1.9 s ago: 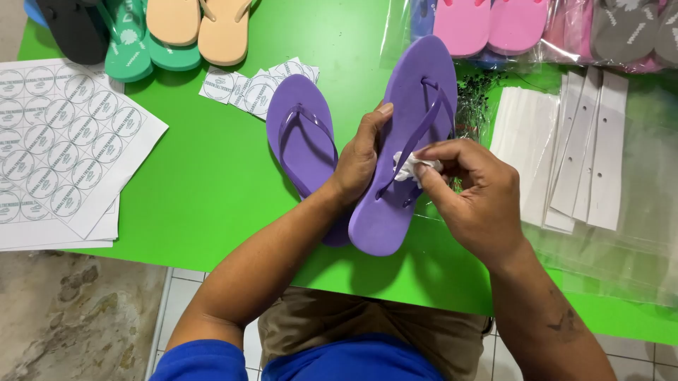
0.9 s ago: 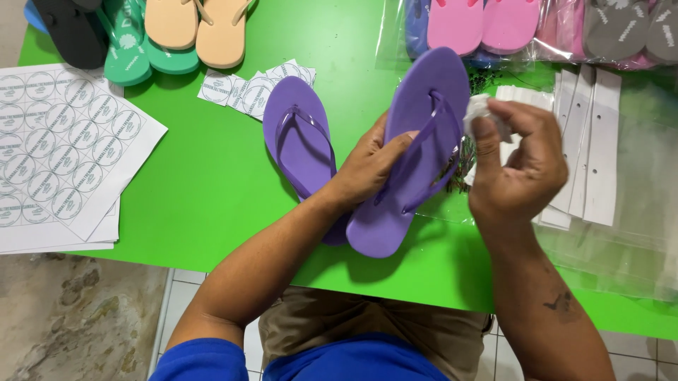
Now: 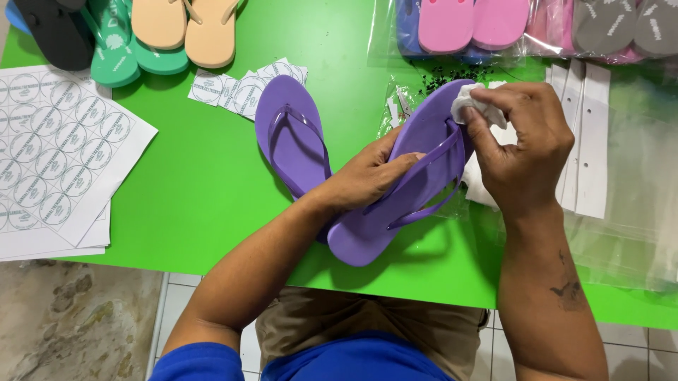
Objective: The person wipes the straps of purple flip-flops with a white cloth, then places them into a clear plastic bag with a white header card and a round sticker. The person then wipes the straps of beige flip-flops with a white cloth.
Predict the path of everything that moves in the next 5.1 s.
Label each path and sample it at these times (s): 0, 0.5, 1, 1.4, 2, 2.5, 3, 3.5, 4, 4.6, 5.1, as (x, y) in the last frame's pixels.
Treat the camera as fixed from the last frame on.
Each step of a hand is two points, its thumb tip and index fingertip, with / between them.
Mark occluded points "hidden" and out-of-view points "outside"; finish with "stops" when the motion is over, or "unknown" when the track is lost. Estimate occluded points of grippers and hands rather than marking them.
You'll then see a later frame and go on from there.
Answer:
purple flip-flop: (411, 173) (397, 141) (410, 159) (395, 141) (405, 149) (412, 179) (401, 161) (389, 140) (398, 154) (381, 126) (393, 139)
crumpled white cloth: (471, 105) (443, 138) (467, 107) (425, 145) (497, 95) (439, 134) (465, 115) (449, 131) (403, 131) (444, 120) (412, 143)
left hand: (422, 152)/(434, 130) (401, 122)/(407, 95) (405, 116)/(424, 107) (377, 94)/(400, 88) (434, 164)/(417, 100) (439, 192)/(445, 140) (430, 167)/(428, 121) (358, 90)/(408, 99) (379, 107)/(416, 113) (344, 80)/(407, 86) (371, 93)/(407, 106)
right hand: (465, 104)/(480, 90) (438, 139)/(447, 130) (456, 110)/(470, 94) (430, 150)/(427, 131) (492, 100)/(516, 89) (436, 134)/(443, 124) (459, 114)/(471, 110) (442, 127)/(460, 125) (400, 133)/(410, 125) (448, 123)/(461, 117) (424, 148)/(421, 131)

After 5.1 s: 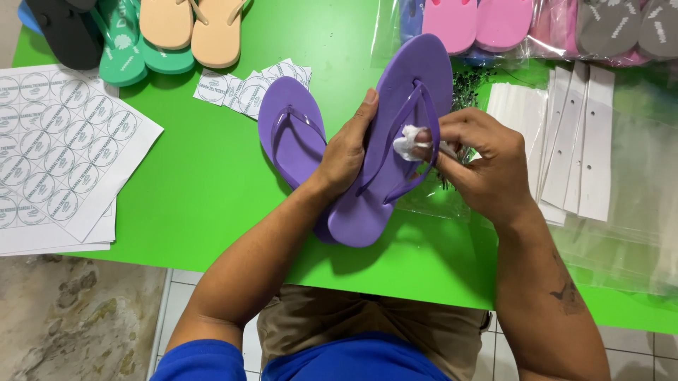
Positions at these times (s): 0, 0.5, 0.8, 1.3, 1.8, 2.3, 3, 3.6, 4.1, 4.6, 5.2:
purple flip-flop: (394, 140) (405, 148) (385, 123) (383, 111) (349, 93) (357, 103) (406, 184) (393, 153) (346, 109) (294, 94) (392, 198)
crumpled white cloth: (413, 144) (464, 106) (439, 148) (388, 155) (370, 221) (379, 210) (490, 107) (465, 118) (396, 153) (404, 156) (496, 139)
left hand: (373, 93)/(408, 107) (386, 97)/(411, 109) (353, 80)/(391, 92) (348, 80)/(394, 82) (293, 65)/(305, 58) (309, 65)/(333, 53) (424, 154)/(438, 149) (399, 117)/(405, 106) (319, 74)/(319, 60) (255, 72)/(251, 57) (333, 58)/(413, 122)
right hand: (425, 148)/(423, 131) (456, 113)/(471, 103) (436, 145)/(436, 136) (384, 155)/(392, 145) (371, 225)/(369, 218) (381, 212)/(379, 205) (500, 104)/(493, 90) (461, 116)/(476, 109) (397, 157)/(403, 148) (381, 170)/(400, 143) (493, 155)/(483, 131)

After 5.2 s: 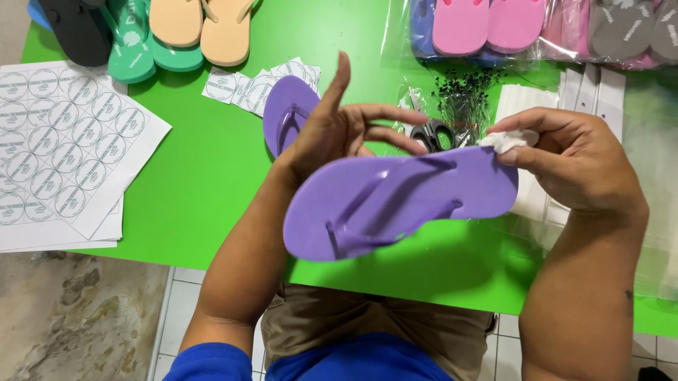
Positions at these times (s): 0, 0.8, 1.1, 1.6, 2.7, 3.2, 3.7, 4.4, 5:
purple flip-flop: (400, 199) (390, 220) (390, 201) (397, 183) (337, 109) (324, 97) (419, 118) (398, 182) (373, 138)
crumpled white cloth: (507, 141) (473, 134) (476, 118) (480, 99) (430, 143) (443, 138) (547, 94) (477, 106) (418, 146)
left hand: (346, 58)/(425, 123) (440, 177)/(439, 186) (428, 148)/(434, 152) (420, 123)/(426, 127) (284, 55)/(289, 42) (245, 74)/(237, 55) (264, 52)/(366, 72) (413, 113)/(425, 120) (332, 76)/(347, 81)
right hand: (504, 157)/(494, 132) (474, 136)/(472, 127) (481, 125)/(484, 115) (479, 106)/(490, 101) (435, 150)/(442, 142) (444, 138)/(459, 127) (541, 91)/(566, 85) (475, 116)/(487, 108) (422, 155)/(429, 147)

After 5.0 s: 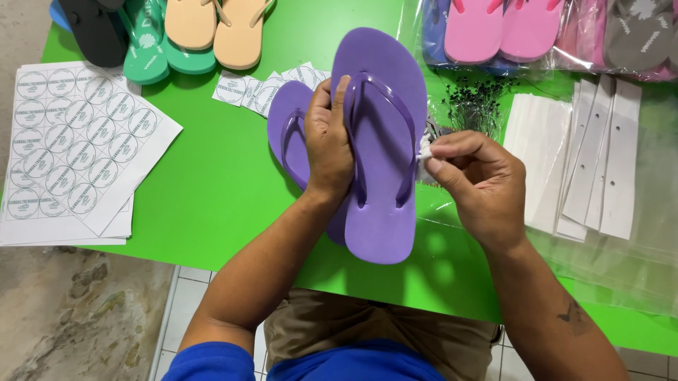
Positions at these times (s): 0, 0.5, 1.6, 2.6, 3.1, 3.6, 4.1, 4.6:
purple flip-flop: (380, 145) (343, 123) (421, 158) (427, 168) (425, 157) (446, 152) (395, 172) (379, 174)
purple flip-flop: (301, 157) (301, 157) (301, 157) (301, 157) (301, 157) (323, 170) (323, 185) (313, 183)
crumpled white cloth: (426, 155) (409, 180) (482, 115) stops
left hand: (342, 82)/(356, 88) (283, 74)/(301, 70) (400, 105)/(408, 104) (428, 131)/(424, 118) (409, 115)/(410, 103) (309, 126)/(291, 80) (309, 139)/(328, 100) (321, 154)/(318, 92)
right hand: (430, 163)/(437, 155) (415, 194)/(420, 186) (461, 142)/(455, 131) (462, 139)/(458, 155) (451, 145)/(482, 113) (469, 127)/(499, 104) (418, 143)/(438, 114) (391, 142)/(406, 103)

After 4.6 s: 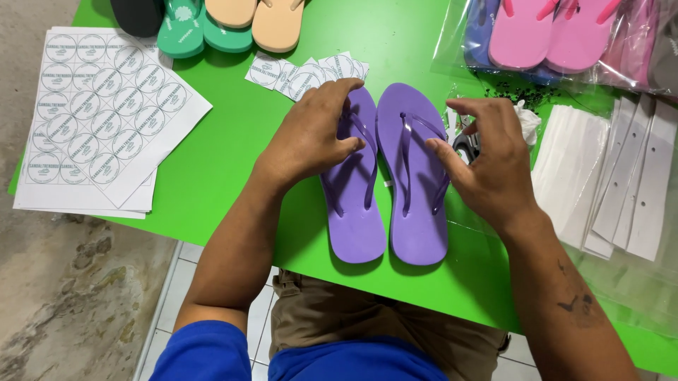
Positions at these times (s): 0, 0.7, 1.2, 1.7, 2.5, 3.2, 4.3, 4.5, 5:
purple flip-flop: (414, 173) (415, 167) (415, 167) (413, 168) (422, 156) stops
left hand: (356, 146)/(360, 83) (362, 151)/(367, 79) (366, 151)/(367, 76) (365, 148)/(364, 65) (375, 120)/(384, 42) (507, 229)/(503, 169) stops
right hand: (430, 141)/(452, 103) (411, 137)/(420, 85) (401, 163)/(402, 87) (399, 159)/(401, 91) (532, 83)/(528, 64) (496, 100)/(493, 89) (539, 43)/(546, 43) (566, 26)/(576, 30) (627, 5)/(651, 7)

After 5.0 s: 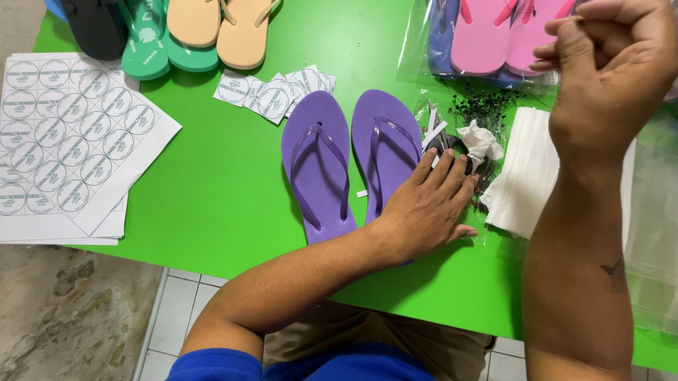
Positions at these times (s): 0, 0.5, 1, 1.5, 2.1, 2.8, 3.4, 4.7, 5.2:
purple flip-flop: (320, 178) (320, 178) (320, 178) (320, 178) (320, 178) (320, 178) (323, 182) (350, 180) (350, 180)
thin black tag fastener string: hidden (502, 79) (519, 64) (444, 94) (405, 151) (377, 168) (366, 160) (394, 158) (423, 144)
left hand: (477, 234)/(474, 175) (477, 233)/(473, 175) (468, 148)/(476, 127) (424, 101)/(419, 92) (343, 165)/(342, 153) (339, 164)/(336, 153) (350, 159)/(346, 153) (376, 153)/(369, 151) (416, 150)/(423, 134)
right hand: (567, 16)/(587, 17) (504, 47)/(519, 43) (483, 57)/outside (446, 90)/(465, 77) (418, 158)/(421, 153) (387, 161)/(392, 162) (384, 158)/(390, 160) (428, 159)/(440, 159) (434, 146)/(442, 152)

